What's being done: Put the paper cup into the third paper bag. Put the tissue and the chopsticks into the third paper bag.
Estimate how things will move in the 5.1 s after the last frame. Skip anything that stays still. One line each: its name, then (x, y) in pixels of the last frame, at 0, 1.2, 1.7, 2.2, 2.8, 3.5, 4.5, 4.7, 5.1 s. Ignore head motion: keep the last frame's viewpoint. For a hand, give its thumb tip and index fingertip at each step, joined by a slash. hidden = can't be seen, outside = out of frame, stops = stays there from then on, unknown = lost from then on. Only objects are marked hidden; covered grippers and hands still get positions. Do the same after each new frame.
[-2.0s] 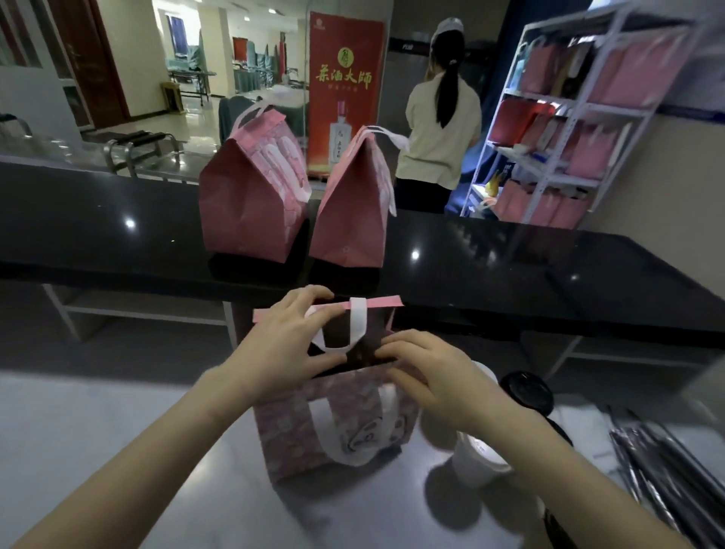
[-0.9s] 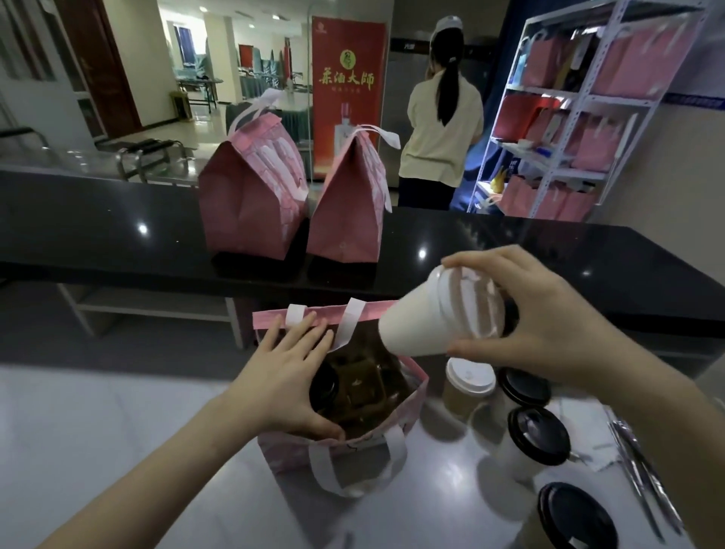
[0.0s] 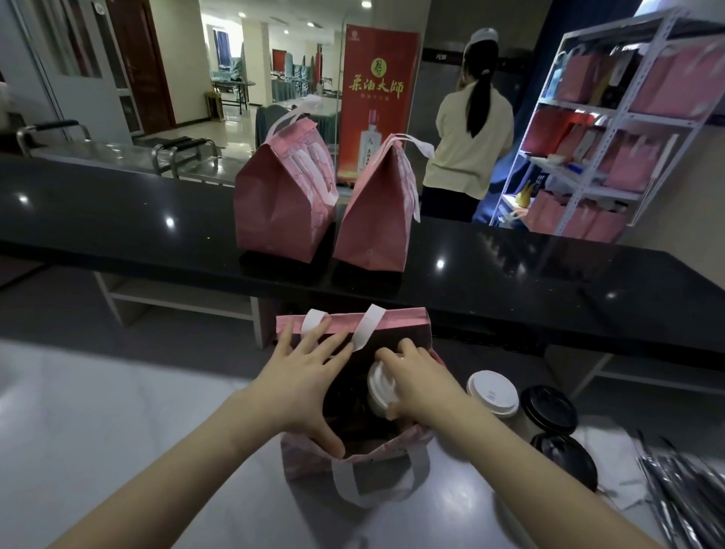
pink paper bag with white handles: (357, 402) (354, 405) (352, 402) (303, 388) (303, 388) (303, 388) (348, 405) (358, 404) (362, 405)
white paper cup with white lid: (384, 388) (372, 377) (377, 358) hidden hidden hidden hidden hidden hidden
white tissue: (612, 455) (612, 455) (612, 455) (612, 455) (599, 456) (595, 456) (394, 317) (363, 357) (365, 378)
left hand: (346, 444)/(355, 334) (350, 384)/(343, 319) (365, 364)/(356, 318) (501, 375)/(498, 373) (625, 449)/(620, 429) (624, 435)/(613, 422) (324, 340)/(333, 312) (320, 393)/(321, 326) (322, 399)/(321, 310)
right hand: (387, 411)/(376, 354) (357, 371)/(354, 338) (417, 370)/(415, 365) (565, 418)/(564, 417) (626, 458)/(631, 439) (625, 443)/(637, 441) (436, 292)/(436, 283) (382, 329)/(376, 326) (373, 347)/(361, 320)

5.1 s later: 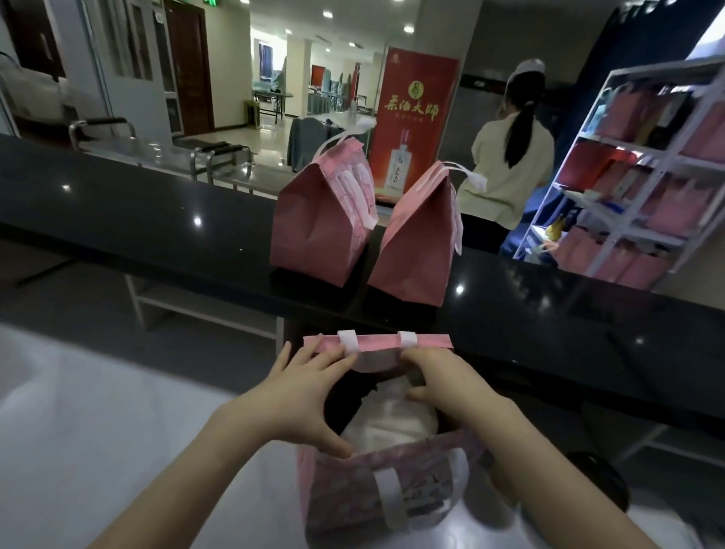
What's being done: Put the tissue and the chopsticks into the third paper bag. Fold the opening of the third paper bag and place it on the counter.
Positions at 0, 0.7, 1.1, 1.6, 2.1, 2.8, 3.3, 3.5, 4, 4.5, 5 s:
pink paper bag with white handles: (383, 447) (393, 442) (393, 442) (393, 442) (393, 442) (393, 442) (393, 442) (393, 442) (393, 442) (397, 443) (389, 428)
wrapped black chopsticks: hidden hidden outside outside outside (722, 529) (430, 417) (376, 402) (395, 396) hidden hidden
left hand: (351, 449)/(356, 344) (616, 463)/(612, 458) outside outside outside (693, 532)/(704, 515) (401, 424)/(412, 410) (346, 413)/(358, 401) (365, 403)/(375, 384) (373, 470)/(365, 373) (362, 380)/(346, 313)
right hand: (407, 391)/(396, 357) (638, 457)/(630, 450) outside outside outside outside/(707, 513) (452, 425)/(431, 401) (399, 399)/(381, 388) (428, 394)/(408, 386) (412, 379)/(404, 331) (423, 335)/(412, 331)

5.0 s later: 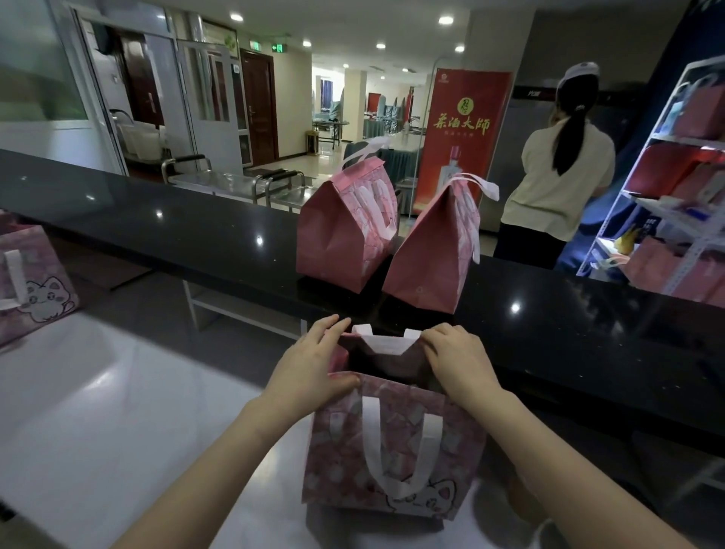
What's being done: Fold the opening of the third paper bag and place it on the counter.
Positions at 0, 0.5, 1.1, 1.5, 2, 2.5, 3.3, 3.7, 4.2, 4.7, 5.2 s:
pink paper bag with white handles: (391, 428) (391, 440) (380, 450) (379, 458) (375, 452) (376, 456) (375, 458) (373, 459) (376, 459) (377, 456) (377, 453)
left hand: (360, 377)/(348, 315) (357, 381)/(353, 340) (332, 390)/(340, 378) (319, 403)/(330, 402) (303, 396)/(314, 395) (327, 397)/(335, 383) (371, 402)/(370, 386) (375, 400)/(375, 390) (385, 397)/(386, 384) (332, 396)/(336, 394) (306, 403)/(309, 395)
right hand: (423, 338)/(416, 335) (450, 359)/(433, 353) (451, 416)/(432, 382) (457, 420)/(455, 415) (446, 410)/(441, 408) (446, 414)/(442, 400) (410, 409)/(409, 388) (406, 400)/(407, 401) (396, 404)/(392, 392) (454, 411)/(449, 405) (470, 419)/(460, 403)

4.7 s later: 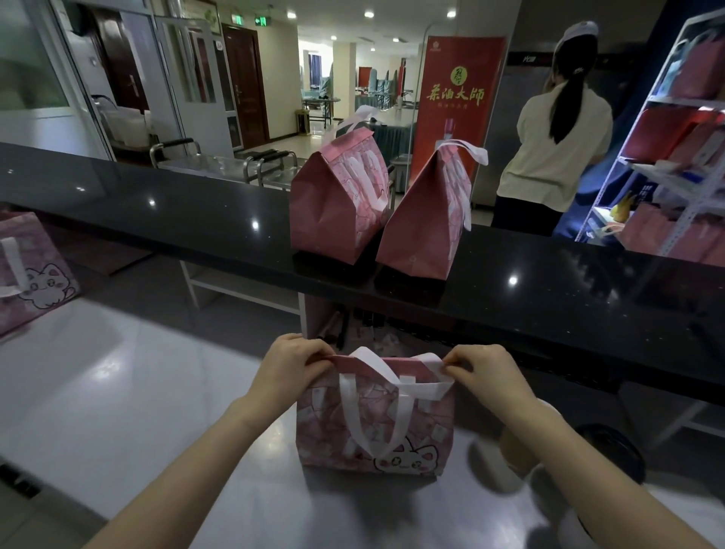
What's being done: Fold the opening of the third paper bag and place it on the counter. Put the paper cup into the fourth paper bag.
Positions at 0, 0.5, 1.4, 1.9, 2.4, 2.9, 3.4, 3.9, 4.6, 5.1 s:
pink paper bag with white handles: (375, 414) (375, 411) (346, 412) (331, 462) (202, 492) (91, 289) (163, 198) (247, 189) (253, 191) (253, 191)
left hand: (330, 359)/(333, 358) (305, 366)/(308, 359) (336, 464)/(334, 425) outside/(277, 462) outside/(116, 492) (48, 348)/(4, 286) (136, 232)/(114, 181) (223, 223)/(211, 181) (89, 259)/(98, 253) outside
right hand: (446, 368)/(441, 363) (462, 375)/(452, 361) (372, 466)/(381, 431) outside/(371, 513) outside/(247, 531) (110, 371)/(112, 306) (175, 255)/(168, 198) (248, 233)/(258, 193) (116, 259)/(114, 237) outside

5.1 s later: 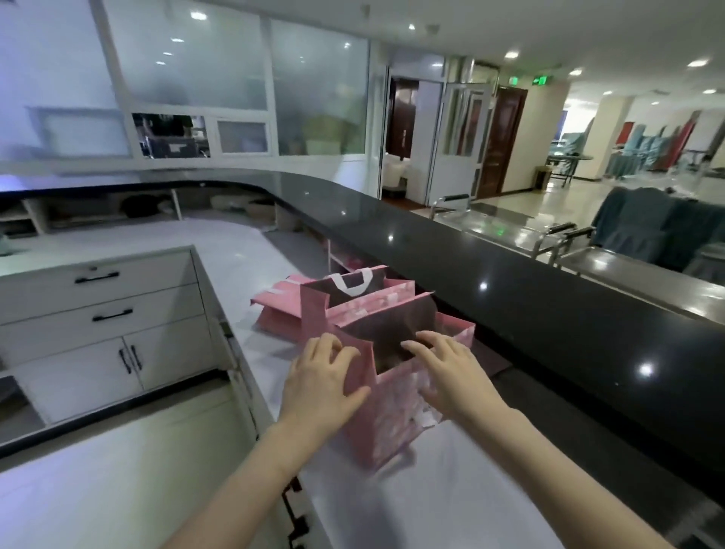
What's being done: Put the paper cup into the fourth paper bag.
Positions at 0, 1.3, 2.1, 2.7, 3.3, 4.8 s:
pink paper bag with white handles: (402, 374) outside hidden hidden hidden hidden

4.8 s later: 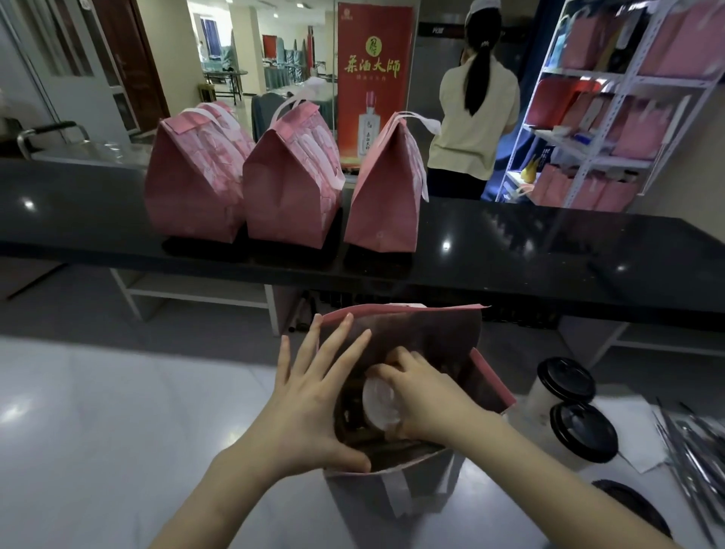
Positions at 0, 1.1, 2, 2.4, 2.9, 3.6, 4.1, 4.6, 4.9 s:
pink paper bag with white handles: (406, 402) (398, 390) (405, 396) (424, 396) (436, 403) (434, 398) (423, 401) (424, 395) (423, 392)
brown paper cup with white lid: (382, 403) (361, 412) (409, 395) stops
brown paper cup with black lid: (629, 507) (629, 507) (629, 507) (629, 507) (608, 525) (579, 352) (444, 376) (440, 388) (439, 385)
left hand: (371, 463)/(368, 330) (367, 444)/(360, 319) (403, 367)/(411, 336) (421, 382)/(433, 344) (450, 440)/(453, 332) (441, 416)/(428, 320) (430, 424)/(408, 329) (427, 438)/(405, 327) (425, 442)/(405, 327)
right hand: (384, 430)/(365, 362) (368, 427)/(346, 383) (490, 403)/(484, 402) (553, 427)/(543, 403) (594, 525)/(612, 471) (563, 378)/(585, 299) (439, 401)/(434, 340) (438, 414)/(435, 354) (439, 408)/(437, 350)

